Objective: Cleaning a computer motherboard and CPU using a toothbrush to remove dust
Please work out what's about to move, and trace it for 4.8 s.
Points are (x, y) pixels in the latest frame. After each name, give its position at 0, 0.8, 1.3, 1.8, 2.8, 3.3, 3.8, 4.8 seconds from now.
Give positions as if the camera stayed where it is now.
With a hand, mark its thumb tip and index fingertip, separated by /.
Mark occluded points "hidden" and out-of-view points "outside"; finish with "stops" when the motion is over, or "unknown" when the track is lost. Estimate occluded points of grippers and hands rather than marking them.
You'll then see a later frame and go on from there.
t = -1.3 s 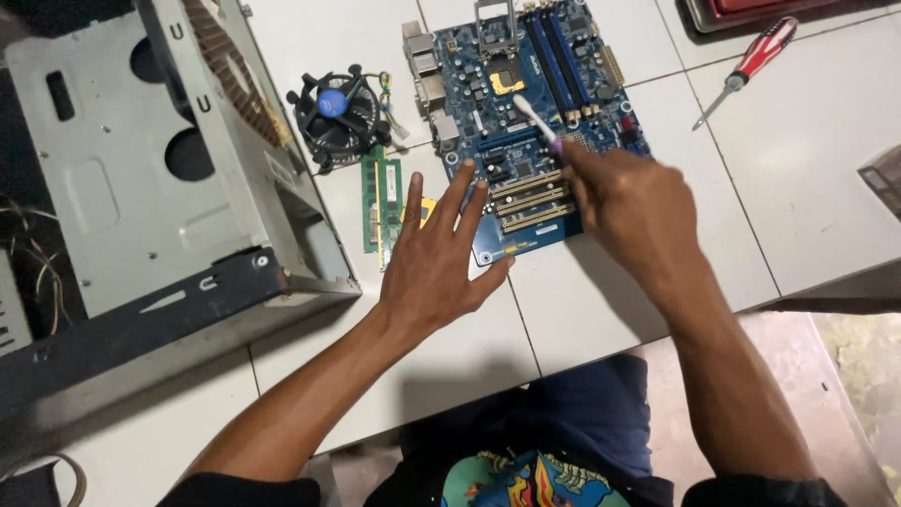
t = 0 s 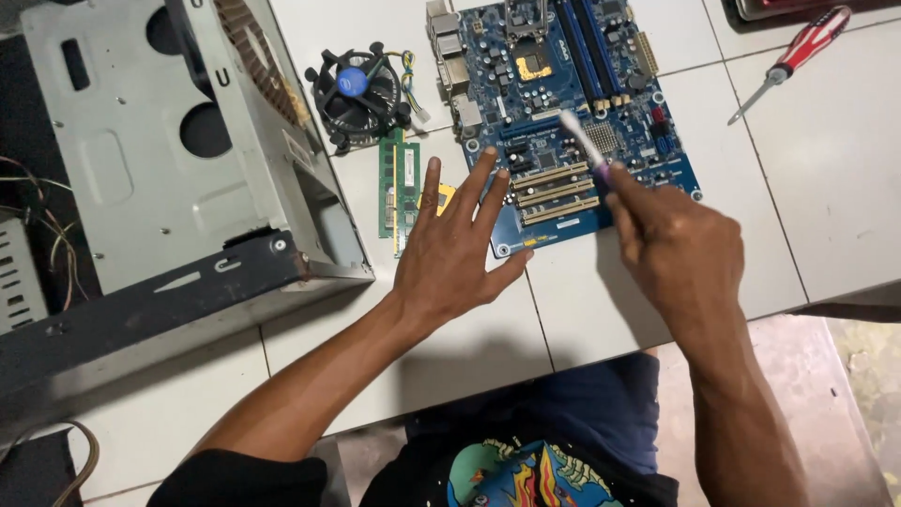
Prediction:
white and purple toothbrush: (595, 159) (558, 209) (552, 245) (562, 252) (556, 261) (531, 257) (535, 249) (612, 218)
right hand: (616, 199)/(607, 168) (592, 247)/(573, 211) (570, 289)/(570, 251) (584, 297)/(580, 260) (575, 316)/(572, 266) (562, 313)/(547, 268) (569, 310)/(551, 256) (635, 267)/(622, 222)

